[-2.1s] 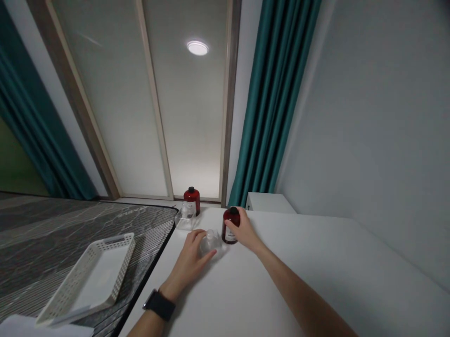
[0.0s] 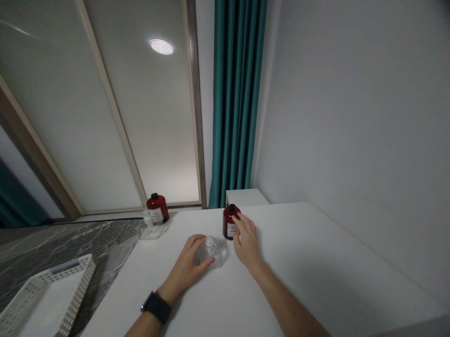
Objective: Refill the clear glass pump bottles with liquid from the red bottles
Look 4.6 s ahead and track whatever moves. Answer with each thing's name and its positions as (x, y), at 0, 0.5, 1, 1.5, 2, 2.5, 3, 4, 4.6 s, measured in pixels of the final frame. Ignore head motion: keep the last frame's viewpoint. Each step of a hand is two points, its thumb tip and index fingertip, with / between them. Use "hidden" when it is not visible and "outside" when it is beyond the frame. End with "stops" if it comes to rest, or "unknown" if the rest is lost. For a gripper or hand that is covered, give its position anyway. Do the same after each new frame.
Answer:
left hand: (211, 256)/(210, 242) (208, 254)/(210, 241) (208, 251)/(212, 243) (208, 250)/(209, 249) (206, 249)/(205, 249) (207, 258)/(206, 238) (214, 270)/(210, 247) (215, 265)/(210, 244) (216, 266)/(212, 244)
right hand: (238, 232)/(230, 216) (229, 242)/(218, 232) (212, 269)/(214, 230) (210, 272)/(212, 230) (206, 270)/(209, 231) (218, 264)/(217, 229) (216, 252)/(216, 231) stops

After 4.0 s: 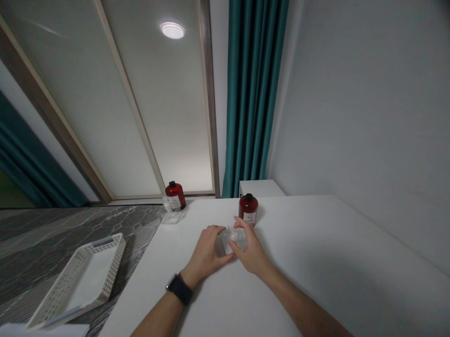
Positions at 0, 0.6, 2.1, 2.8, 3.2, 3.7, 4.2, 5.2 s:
white pump head with tube: (233, 236) (234, 235) (237, 235) (236, 234) (243, 226) (248, 221) (249, 222) (247, 225)
right hand: (233, 241)/(235, 218) (233, 243)/(233, 219) (233, 241)/(234, 218) (234, 240)/(235, 218) (242, 230)/(240, 216) (246, 225)/(246, 212) (247, 224)/(248, 211) (244, 229)/(245, 215)

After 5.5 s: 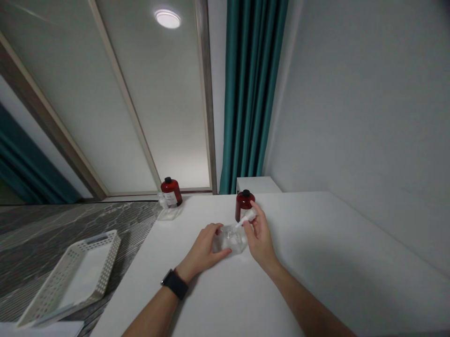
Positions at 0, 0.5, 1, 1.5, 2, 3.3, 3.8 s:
red bottle with white label: (244, 205) (244, 205) (244, 205) (244, 205) (244, 205) (242, 210) (237, 234)
clear glass bottle: (230, 240) (231, 240) (231, 239) (232, 240) (232, 241) (219, 230) (216, 228)
white pump head with tube: (248, 216) (258, 213) (264, 216) (265, 217) (263, 214) hidden hidden
black bottle cap: (246, 193) (246, 193) (246, 193) (246, 193) (246, 193) (245, 194) (241, 215)
left hand: (228, 250)/(225, 228) (226, 249)/(224, 228) (226, 248)/(224, 228) (226, 249)/(225, 229) (227, 250)/(226, 229) (215, 236)/(211, 216) (213, 233)/(208, 213)
right hand: (244, 221)/(248, 204) (256, 219)/(258, 200) (266, 223)/(267, 205) (265, 225)/(266, 204) (266, 222)/(265, 204) (242, 203)/(246, 191) (240, 229)/(242, 202)

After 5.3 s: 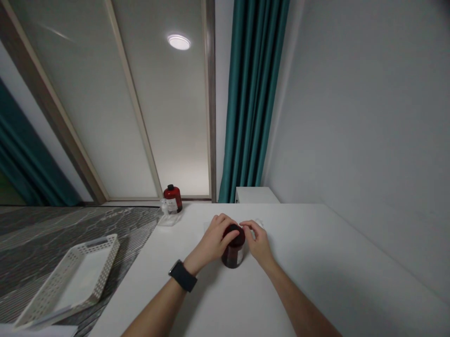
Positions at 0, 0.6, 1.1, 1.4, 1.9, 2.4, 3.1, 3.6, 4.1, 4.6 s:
left hand: (236, 230)/(239, 230) (236, 230)/(236, 230) (236, 229)/(237, 230) (235, 231)/(237, 230) (233, 231)/(236, 232) (235, 238)/(232, 233) (227, 227)/(222, 231) (217, 240)/(222, 229) (219, 247)/(225, 235) (219, 247)/(225, 235)
right hand: (245, 226)/(239, 227) (246, 227)/(238, 227) (245, 227)/(238, 221) (236, 243)/(235, 214) (228, 250)/(235, 213) (229, 249)/(237, 213) (225, 250)/(235, 214) (244, 231)/(241, 218) (236, 240)/(236, 220) (234, 239)/(233, 222)

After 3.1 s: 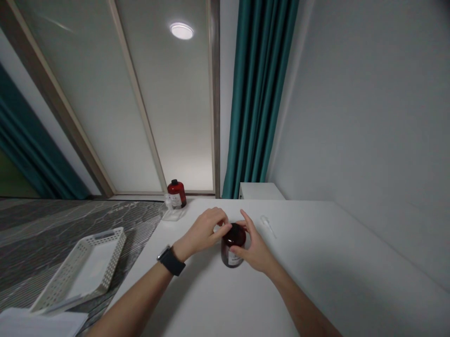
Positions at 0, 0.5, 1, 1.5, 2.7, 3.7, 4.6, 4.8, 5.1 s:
black bottle cap: (235, 229) (234, 228) (235, 228) (234, 227) (234, 227) (235, 227) (243, 221) (246, 220) (244, 224)
left hand: (232, 224)/(227, 229) (222, 237)/(227, 227) (224, 245)/(231, 232) stops
right hand: (230, 247)/(240, 211) (250, 229)/(247, 215) (242, 238)/(242, 217) (240, 237)/(238, 219) (240, 233)/(236, 222) (234, 233)/(233, 221) (245, 224)/(245, 219) (248, 224)/(247, 216) (247, 227)/(241, 220)

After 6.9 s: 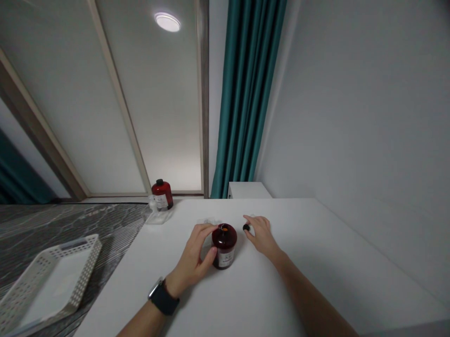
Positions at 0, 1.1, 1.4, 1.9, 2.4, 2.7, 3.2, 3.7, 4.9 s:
red bottle with white label: (224, 247) (225, 246) (224, 247) (224, 247) (223, 248) (226, 246) (230, 245) (231, 243) (235, 241)
clear glass bottle: (210, 224) (210, 224) (210, 224) (210, 224) (202, 232) (204, 232) (204, 232) (206, 233) (208, 240)
left hand: (214, 246)/(220, 229) (215, 249)/(220, 230) (214, 249)/(220, 231) (196, 228)/(198, 216) (203, 232)/(204, 221) (203, 232)/(205, 222) (204, 234)/(205, 221) (209, 238)/(203, 217) (218, 243)/(209, 222)
right hand: (247, 230)/(242, 218) (248, 229)/(244, 215) (244, 230)/(238, 220) (242, 233)/(237, 223) (225, 254)/(220, 241) (230, 248)/(228, 240) (224, 256)/(237, 221) (226, 254)/(229, 228) (230, 251)/(236, 220)

